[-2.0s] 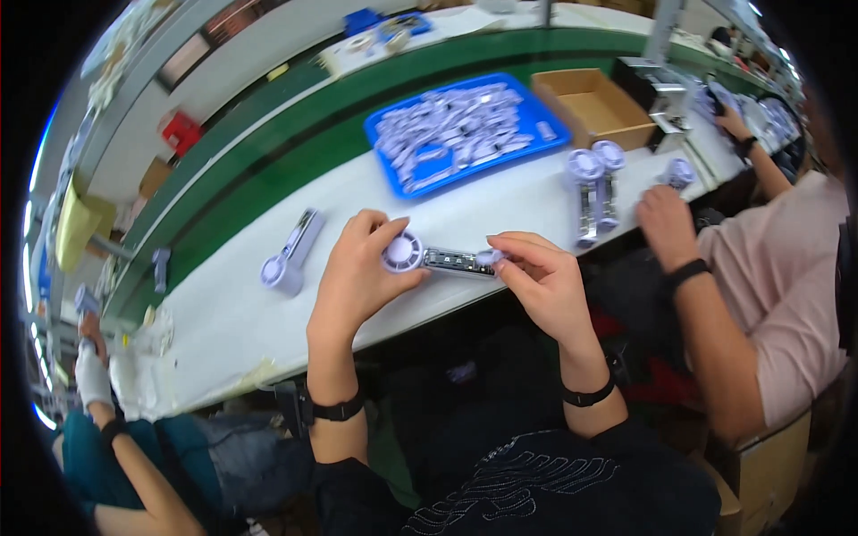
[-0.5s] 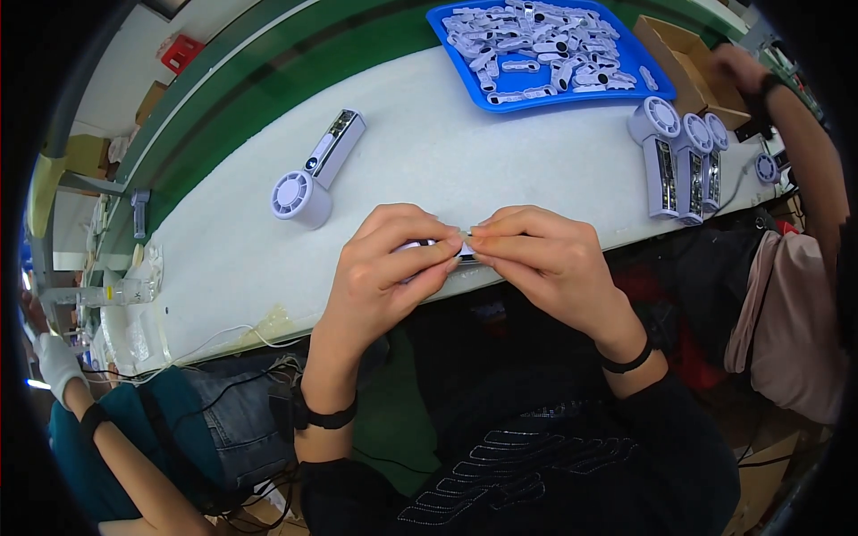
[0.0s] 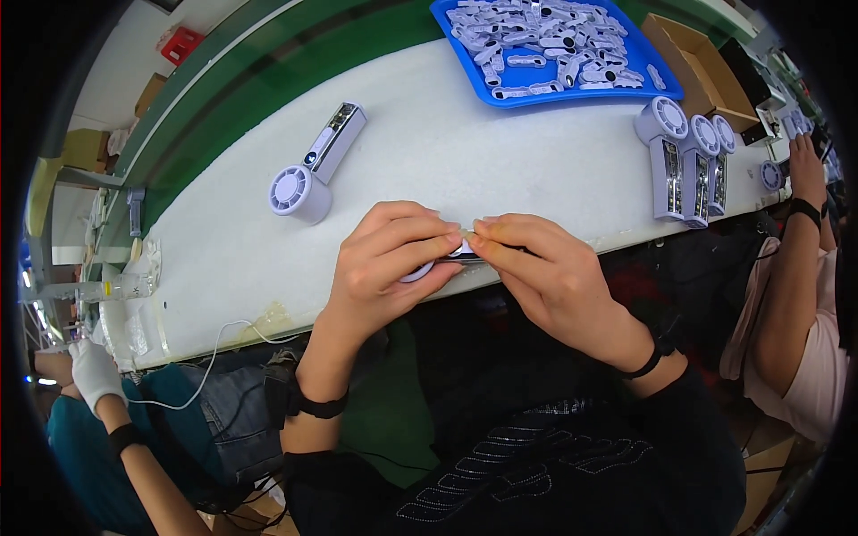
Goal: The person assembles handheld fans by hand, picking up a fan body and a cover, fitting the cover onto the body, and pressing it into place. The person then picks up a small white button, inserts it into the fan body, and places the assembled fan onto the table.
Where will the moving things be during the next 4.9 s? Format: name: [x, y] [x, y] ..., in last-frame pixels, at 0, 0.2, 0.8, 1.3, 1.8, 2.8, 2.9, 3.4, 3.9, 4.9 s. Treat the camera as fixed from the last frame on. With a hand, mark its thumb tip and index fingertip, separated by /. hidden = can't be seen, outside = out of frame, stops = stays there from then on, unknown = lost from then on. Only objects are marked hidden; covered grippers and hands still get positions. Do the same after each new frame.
lavender handheld fan body: [445, 259] [444, 258] [459, 227] [461, 242] [384, 173] [352, 192] stops
lavender handheld fan body: [665, 155] [665, 155] [665, 155] [665, 155] [665, 155] [579, 179] [513, 193] [502, 198] [502, 198] [494, 209]
small lavender fan cover: [460, 248] [458, 246] [464, 213] [466, 237] [428, 216] [355, 179] stops
small lavender fan cover: hidden hidden hidden hidden hidden [654, 208] [604, 203] [537, 280] [522, 261] [505, 199]
left hand: [453, 262]/[455, 237] [451, 264]/[451, 239] [453, 245]/[453, 202] [447, 253]/[456, 225] [376, 193]/[365, 169] [534, 184]/[522, 126] [474, 205]/[446, 152] [525, 267]/[510, 245] [519, 264]/[498, 242] [485, 211]/[488, 195]
right hand: [492, 259]/[473, 241] [491, 260]/[471, 238] [483, 240]/[473, 204] [483, 256]/[471, 230] [523, 79]/[518, 67] [638, 212]/[649, 196] [589, 215]/[598, 188] [524, 255]/[504, 236] [546, 286]/[551, 260] [532, 211]/[518, 192]

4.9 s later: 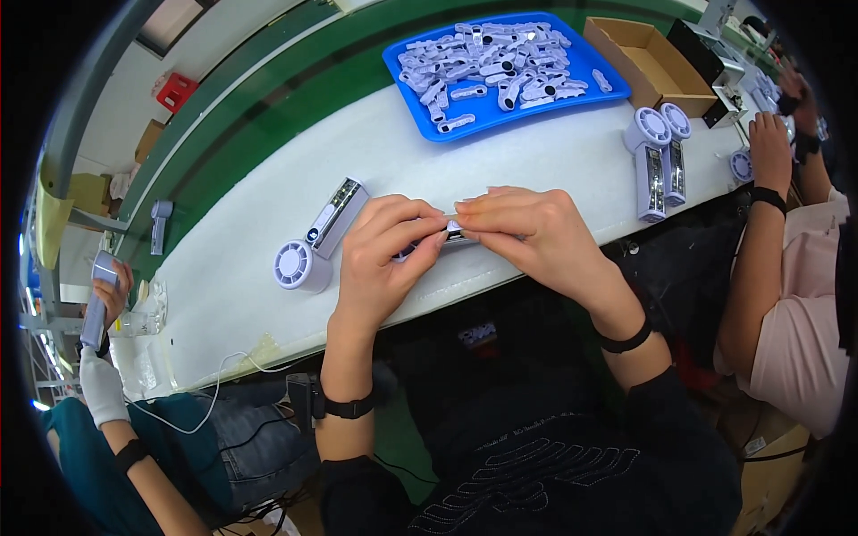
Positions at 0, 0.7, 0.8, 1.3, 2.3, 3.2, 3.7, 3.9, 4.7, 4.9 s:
lavender handheld fan body: [442, 237] [443, 243] [443, 243] [452, 227] [453, 212] [516, 393] [513, 449] [528, 457] [531, 446] [510, 431]
small lavender fan cover: [452, 226] [453, 231] [452, 229] [454, 209] hidden [503, 363] [506, 402] [529, 407] [539, 402] [526, 418]
left hand: [437, 240]/[437, 225] [440, 245]/[437, 224] [440, 246]/[437, 225] [441, 243]/[438, 216] [439, 229]/[450, 189] [505, 363]/[485, 340] [542, 377]/[505, 372] [548, 390]/[521, 388] [562, 407]/[502, 379] [462, 415]/[511, 352]
right hand: [478, 234]/[462, 218] [479, 245]/[463, 224] [479, 247]/[462, 225] [471, 242]/[462, 207] [467, 233]/[464, 192] [656, 383]/[514, 353] [605, 504]/[511, 424] [634, 508]/[532, 442] [675, 477]/[586, 419] [552, 524]/[543, 487]

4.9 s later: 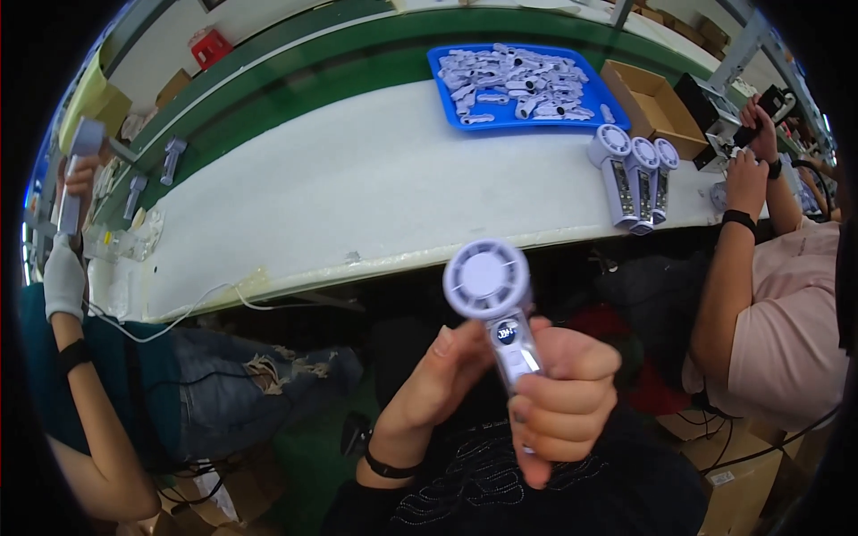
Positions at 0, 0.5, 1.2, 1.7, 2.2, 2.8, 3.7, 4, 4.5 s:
lavender handheld fan body: [507, 332] [433, 312] [429, 335] [459, 321] [439, 340] [383, 294] [281, 211] stops
lavender handheld fan body: [614, 174] [614, 174] [614, 174] [614, 174] [614, 174] [614, 174] [614, 174] [635, 178] [499, 176]
small lavender fan cover: [513, 348] [451, 344] [460, 347] [467, 349] hidden hidden hidden [274, 219] [274, 219]
left hand: [454, 333]/[501, 297] [436, 335]/[469, 284] [461, 378]/[479, 330] [467, 372]/[473, 286] [489, 396]/[472, 308] [378, 301]/[404, 276] [480, 96]/[471, 69] [593, 174]/[614, 136] [498, 185]/[484, 135]
right hand: [531, 478]/[527, 425] [439, 366]/[448, 344] [441, 391]/[442, 352] [439, 386]/[445, 361] [437, 389]/[447, 361] [424, 332]/[442, 321] [537, 100]/[537, 100] [674, 197]/[671, 176] [611, 165]/[597, 154]

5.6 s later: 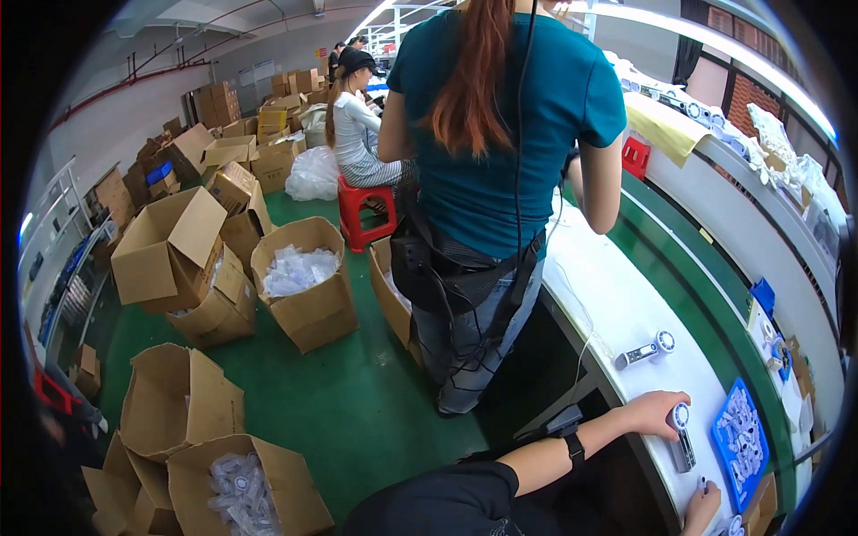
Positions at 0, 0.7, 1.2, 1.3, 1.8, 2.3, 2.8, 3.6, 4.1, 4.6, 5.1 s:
lavender handheld fan body: [681, 435] [686, 451] [678, 437] [678, 438] [677, 436] [678, 435] [676, 438] [689, 441] [687, 444] [688, 401] [675, 350]
small lavender fan cover: [702, 486] [688, 446] [681, 441] [678, 443] [677, 441] [676, 441] [674, 443] [689, 438] [684, 442] [685, 398] [676, 367]
left hand: [671, 440]/[686, 403] [675, 447]/[689, 428] [666, 439]/[676, 436] [664, 438]/[673, 436] [658, 440]/[671, 438] [657, 442]/[674, 436] [653, 445]/[671, 439] [663, 440]/[688, 432] [657, 444]/[683, 437] [658, 393]/[685, 379] [682, 361]/[695, 342]
right hand: [699, 482]/[706, 477] [686, 460]/[690, 453] [671, 457]/[679, 447] [670, 457]/[678, 446] [668, 458]/[676, 447] [664, 460]/[677, 448] [658, 463]/[676, 449] [670, 453]/[692, 441] [663, 458]/[684, 446] [697, 447]/[711, 439] [707, 431]/[709, 433]

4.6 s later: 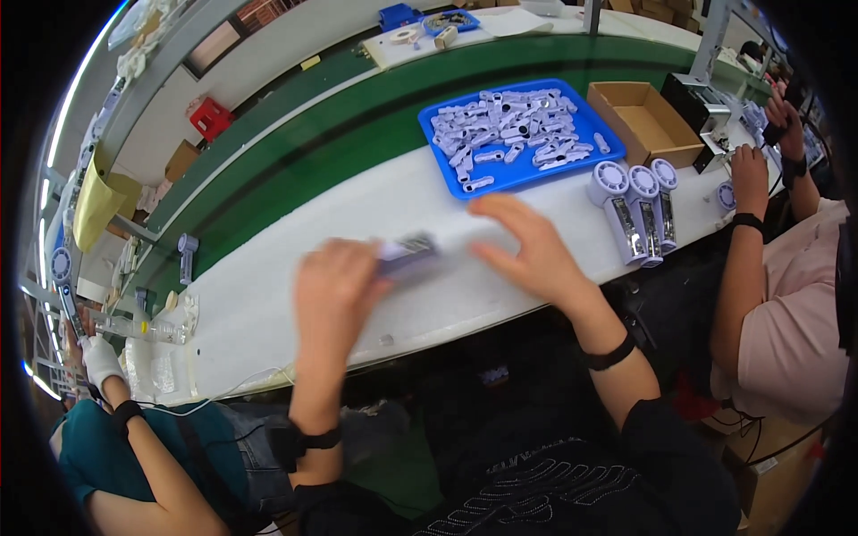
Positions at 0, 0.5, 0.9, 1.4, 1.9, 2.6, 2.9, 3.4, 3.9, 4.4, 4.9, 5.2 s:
lavender handheld fan body: [393, 259] [311, 270] [311, 270] [311, 270] [311, 270] [311, 270] [311, 270] [311, 270] [311, 270] hidden hidden hidden
lavender handheld fan body: [618, 210] [618, 210] [622, 207] [483, 272] [459, 292] stops
small lavender fan cover: [391, 251] [343, 257] [307, 262] [307, 262] [307, 262] [307, 262] [307, 262] hidden hidden hidden hidden hidden
small lavender fan cover: hidden hidden [623, 274] [527, 248] [468, 275] [470, 283] [475, 288] [474, 289] [474, 287] [474, 286] [470, 278] [467, 284]
left hand: [376, 283]/[366, 243] [345, 232]/[324, 207] [588, 194]/[602, 155] [470, 284]/[446, 238] [458, 291]/[461, 264] [457, 296]/[461, 279] [459, 303]/[466, 284] [462, 302]/[468, 281] [463, 301]/[464, 275] stops
right hand: [478, 241]/[476, 213] [474, 178]/[480, 171] [630, 269]/[620, 262] [540, 263]/[537, 246] [488, 289]/[479, 274] [488, 295]/[478, 281] [493, 296]/[481, 283] [492, 303]/[482, 284] [497, 304]/[490, 275] [493, 302]/[491, 273] [492, 291]/[487, 262] [485, 291]/[483, 275]

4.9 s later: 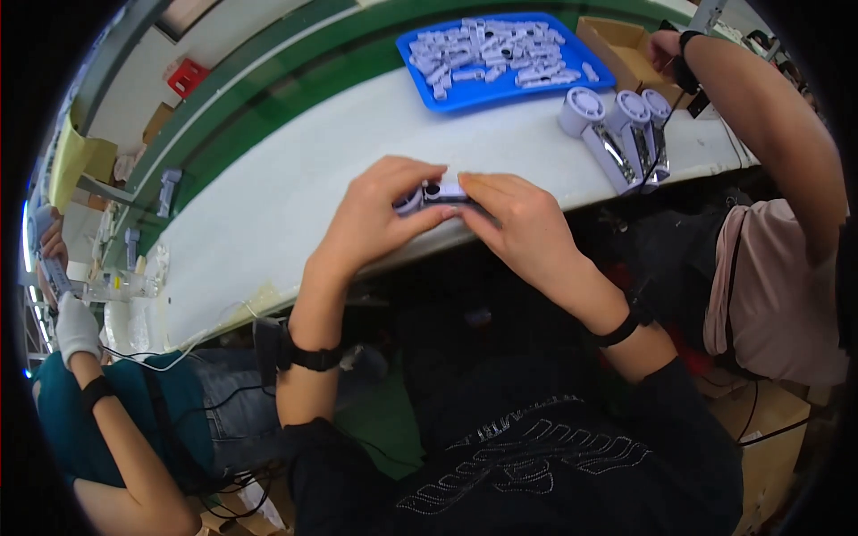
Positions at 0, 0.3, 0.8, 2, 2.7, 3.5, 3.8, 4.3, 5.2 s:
lavender handheld fan body: [440, 201] [436, 205] [435, 203] [445, 212] [445, 214] [451, 184] [460, 242] [453, 255] [551, 363]
small lavender fan cover: [446, 190] [444, 197] [446, 192] [451, 203] [454, 203] [457, 163] [459, 223] [455, 239] [530, 344]
left hand: [440, 210]/[438, 178] [437, 210]/[440, 182] [430, 207]/[434, 182] [432, 219]/[437, 193] [439, 223]/[438, 191] [446, 200]/[449, 157] [445, 255]/[451, 214] [433, 263]/[444, 225] [559, 333]/[523, 336]
right hand: [471, 205]/[465, 173] [463, 203]/[461, 186] [463, 198]/[462, 187] [473, 223]/[463, 196] [469, 225]/[464, 191] [471, 203]/[465, 161] [476, 253]/[468, 211] [474, 268]/[460, 228] [608, 423]/[541, 353]

